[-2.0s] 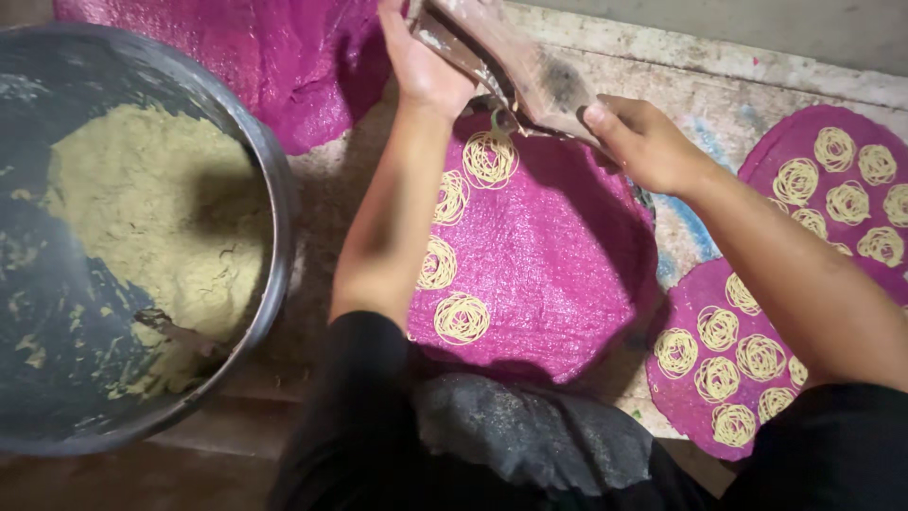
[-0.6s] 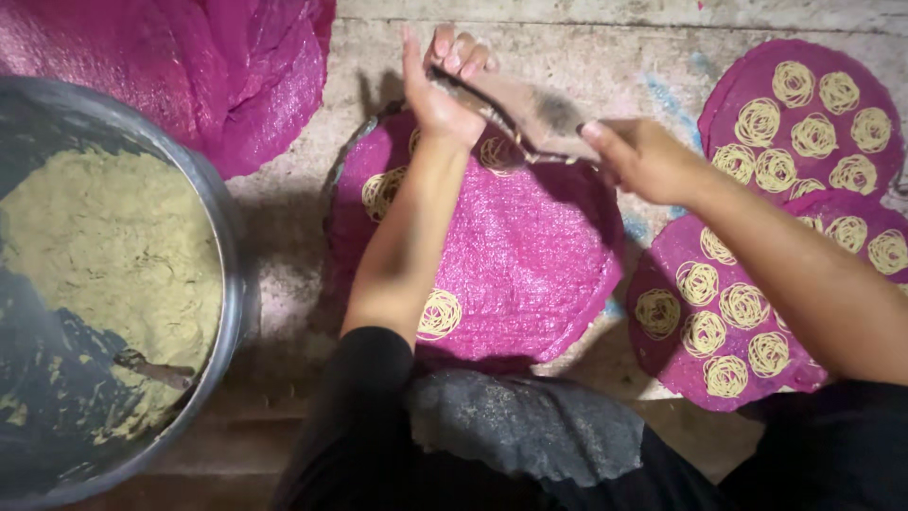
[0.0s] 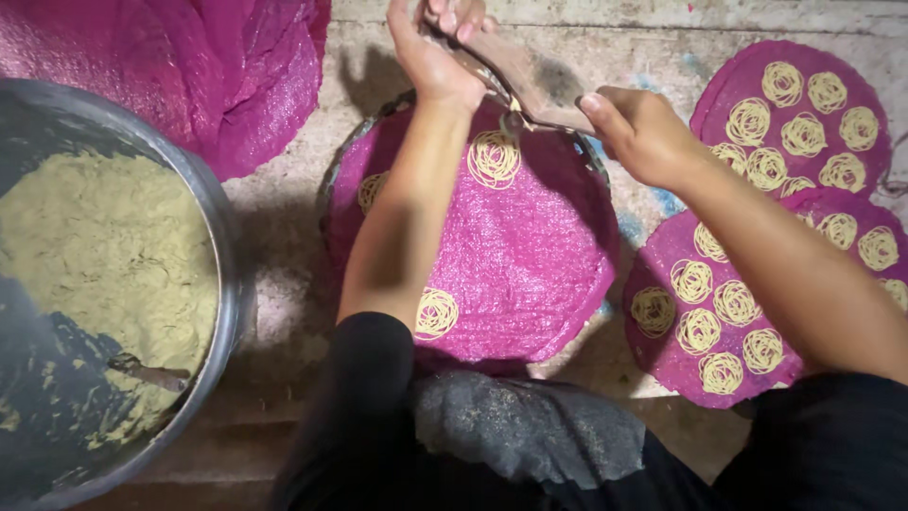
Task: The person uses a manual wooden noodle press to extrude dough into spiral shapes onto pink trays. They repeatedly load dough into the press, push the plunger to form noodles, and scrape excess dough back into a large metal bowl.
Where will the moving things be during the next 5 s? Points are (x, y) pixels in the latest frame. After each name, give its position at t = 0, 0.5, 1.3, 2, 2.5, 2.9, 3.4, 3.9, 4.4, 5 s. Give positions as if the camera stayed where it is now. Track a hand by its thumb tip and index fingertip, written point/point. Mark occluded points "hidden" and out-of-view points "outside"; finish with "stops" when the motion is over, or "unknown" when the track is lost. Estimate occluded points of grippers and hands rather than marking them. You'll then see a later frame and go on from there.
wooden press plunger half: (546, 82) (540, 68) (659, 227) (676, 235) (113, 174) outside (57, 38) (201, 173) (180, 237) (213, 234)
wooden press barrel half with green nozzle: (511, 105) (500, 88) (632, 232) (642, 231) (102, 218) outside (38, 68) (170, 178) (159, 254) (194, 260)
left hand: outside/(433, 15) (481, 104)/(479, 63) (463, 227)/(475, 193) (295, 320)/(291, 288) unknown
right hand: (588, 101)/(599, 136) (581, 92)/(587, 132) (644, 268)/(594, 285) (675, 286)/(590, 313) (171, 195)/(239, 214) outside/(82, 153) (133, 83)/(142, 153) (239, 208)/(209, 277) (209, 307)/(201, 374) (231, 297)/(212, 368)

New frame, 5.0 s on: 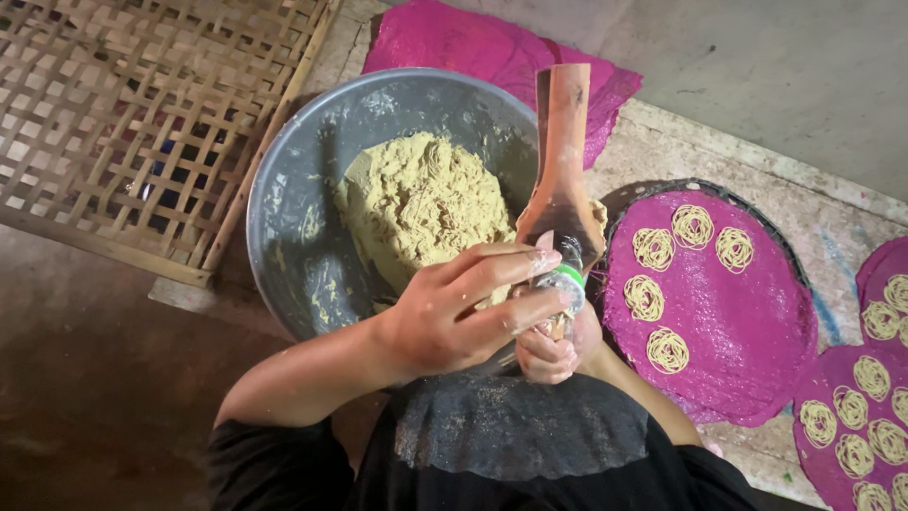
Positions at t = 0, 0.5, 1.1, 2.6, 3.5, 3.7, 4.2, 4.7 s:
wooden press plunger half: (597, 224) (601, 228) (599, 231) (600, 234) (560, 419) (555, 341) (533, 273) (538, 282)
wooden press barrel half with green nozzle: (562, 238) (563, 245) (562, 248) (561, 248) (404, 385) (339, 272) (457, 323) (461, 329)
left hand: (538, 312)/(552, 294) (546, 332)/(554, 303) (548, 329)/(543, 307) (573, 331)/(566, 314) (433, 348)/(448, 337) (364, 317)/(392, 288) (468, 368)/(486, 342) (470, 376)/(488, 351)
right hand: (556, 277)/(549, 324) (559, 284)/(572, 355) (556, 288)/(560, 344) (564, 270)/(531, 317) (603, 418)/(604, 382) (595, 306)/(607, 291) (576, 294)/(602, 280) (592, 328)/(595, 344)

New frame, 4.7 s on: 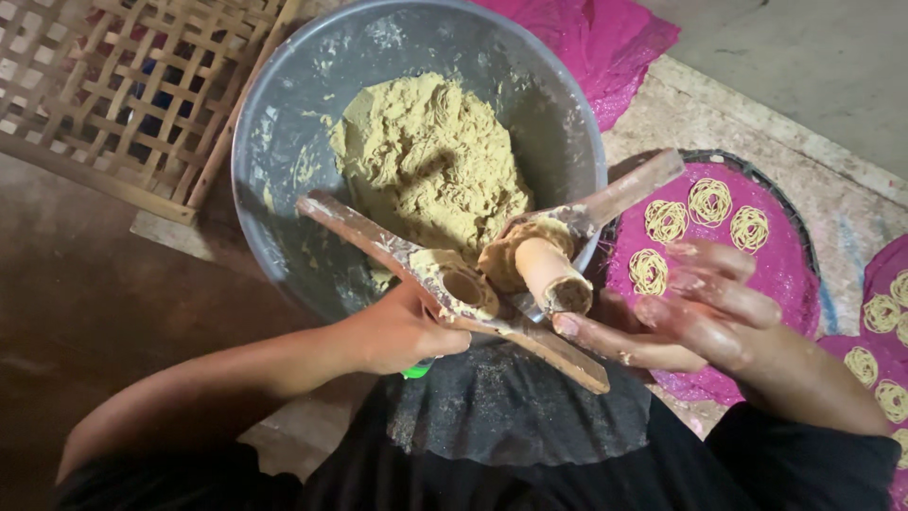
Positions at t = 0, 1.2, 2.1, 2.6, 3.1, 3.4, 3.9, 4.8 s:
wooden press plunger half: (542, 248) (377, 190) (344, 255) (362, 288) (373, 251) (381, 247) (386, 240) (290, 210)
wooden press barrel half with green nozzle: (457, 291) (332, 317) (315, 393) (331, 423) (341, 380) (344, 376) (342, 363) (300, 305)
wooden dough spatula: hidden (528, 261) (467, 374) (404, 490) (431, 444) (432, 434) (431, 440) (597, 289)
left hand: (462, 340)/(483, 315) (315, 253)/(287, 210) (285, 320)/(240, 295) (314, 349)/(265, 333) (319, 315)/(292, 280) (324, 309)/(295, 268) (335, 298)/(306, 255) (321, 259)/(256, 231)
right hand: (593, 301)/(597, 319) (582, 262)/(572, 260) (624, 386)/(612, 358) (521, 494)/(523, 482) (483, 408)/(488, 398) (482, 434)/(482, 420) (481, 450)/(499, 433) (652, 243)/(648, 249)

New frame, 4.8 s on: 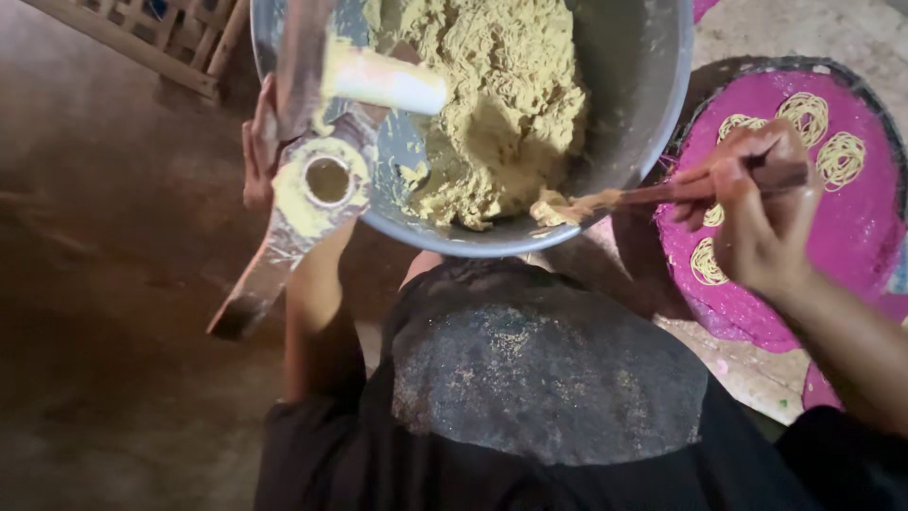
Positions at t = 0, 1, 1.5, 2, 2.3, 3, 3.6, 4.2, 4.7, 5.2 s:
wooden press plunger half: (315, 68) (384, 52) (380, 5) (479, 19) outside outside outside outside outside outside
wooden press barrel half with green nozzle: (324, 182) (374, 164) (361, 127) (421, 112) (377, 70) (358, 31) (427, 90) (411, 97) (414, 90) (365, 36)
wooden dough spatula: (660, 193) (595, 167) (560, 153) (483, 127) (469, 33) (478, 103) (529, 72) (466, 109) (455, 110) (453, 86)
left hand: (348, 134)/(277, 88) (387, 115)/(352, 85) (414, 108)/(365, 40) (441, 123)/(421, 49) (406, 44)/outside outside (432, 57)/outside (439, 137)/(444, 51) (422, 101)/(419, 13) (400, 1)/outside
right hand: (732, 151)/(725, 158) (538, 199)/(530, 194) (636, 175)/(585, 152) (543, 141)/(525, 113) (519, 90)/(508, 103) (520, 131)/(491, 95) (568, 80)/(544, 71) (519, 134)/(515, 109) (500, 125)/(502, 97) (483, 141)/(464, 76)

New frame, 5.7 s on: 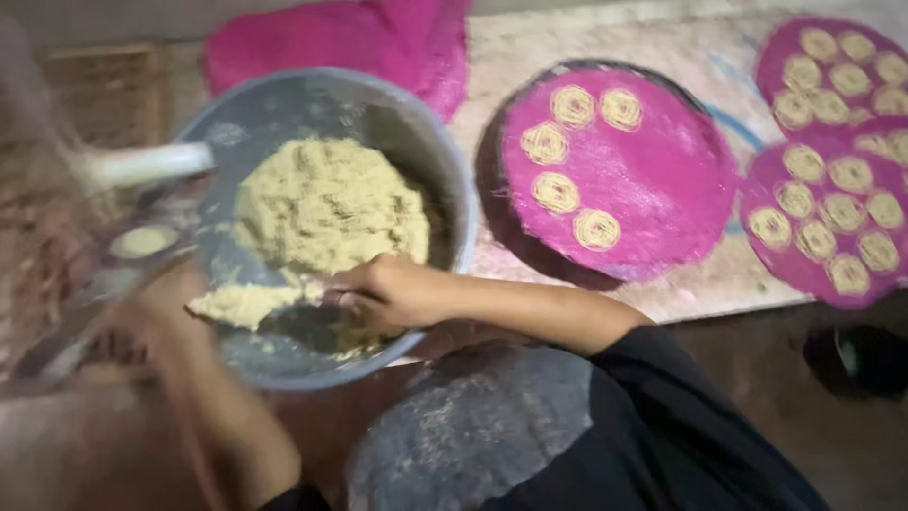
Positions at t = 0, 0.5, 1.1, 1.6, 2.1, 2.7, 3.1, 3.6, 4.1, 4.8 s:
wooden press plunger half: (78, 170) (601, 176) (762, 192) (699, 135) (657, 117) (645, 114) (650, 96) (648, 98) (704, 115) (679, 97)
wooden press barrel half with green nozzle: (142, 247) (532, 280) (645, 229) (654, 180) (621, 156) (612, 152) (615, 133) (615, 127) (675, 157) (648, 130)
wooden dough spatula: (291, 298) (358, 261) stops
left hand: (190, 254)/(148, 223) (530, 301)/(540, 255) (707, 273)/(696, 214) (574, 99)/(619, 35) (529, 86)/(551, 68) (508, 81)/(541, 73) (504, 60)/(550, 46) (557, 176)/(548, 136) (569, 75)/(624, 54) (567, 51)/(593, 58)
right hand: (362, 303)/(329, 284) (650, 127)/(593, 45) (788, 211)/(770, 144) (743, 158)/(705, 204) (703, 136)/(691, 190) (691, 133)/(686, 186) (700, 116)/(685, 155) (697, 109)/(670, 157) (744, 129)/(715, 183) (722, 118)/(719, 167)

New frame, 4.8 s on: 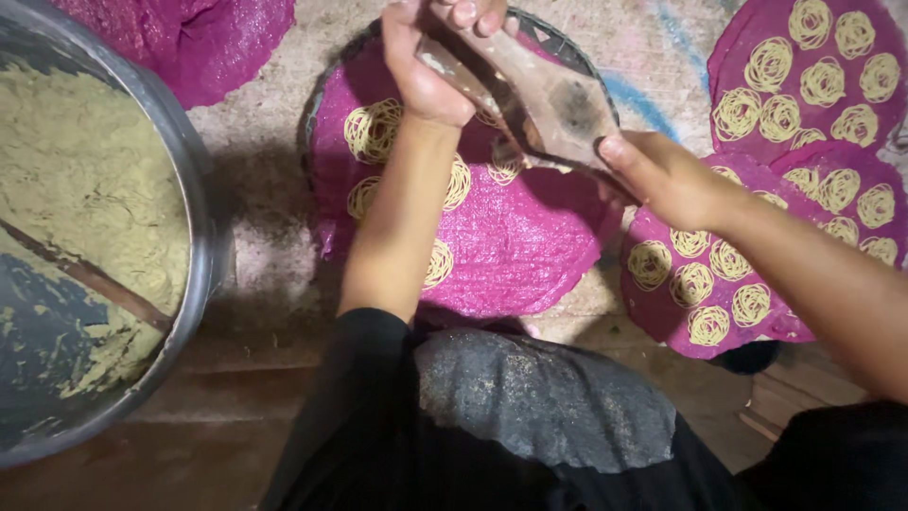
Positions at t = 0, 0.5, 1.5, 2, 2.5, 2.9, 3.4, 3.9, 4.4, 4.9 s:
wooden press plunger half: (565, 102) (583, 95) (585, 186) (534, 212) (539, 201) (526, 174) (581, 162) (579, 190) (579, 183) (594, 152)
wooden press barrel half with green nozzle: (518, 139) (532, 129) (543, 225) (505, 244) (509, 235) (489, 203) (538, 189) (545, 218) (543, 211) (556, 182)
left hand: outside/(447, 18) outside (394, 112)/(473, 78) (365, 135)/(409, 158) (361, 124)/(410, 147) (415, 123)/(457, 144) (454, 250)/(452, 220) (449, 97)/(476, 126) (445, 78)/(473, 115) (442, 70)/(493, 75)
right hand: (613, 143)/(609, 191) (625, 136)/(609, 176) (642, 216)/(609, 261) (579, 229)/(593, 262) (588, 218)/(595, 240) (569, 208)/(583, 227) (630, 200)/(611, 226) (627, 208)/(630, 247) (628, 208)/(626, 231) (645, 186)/(648, 219)

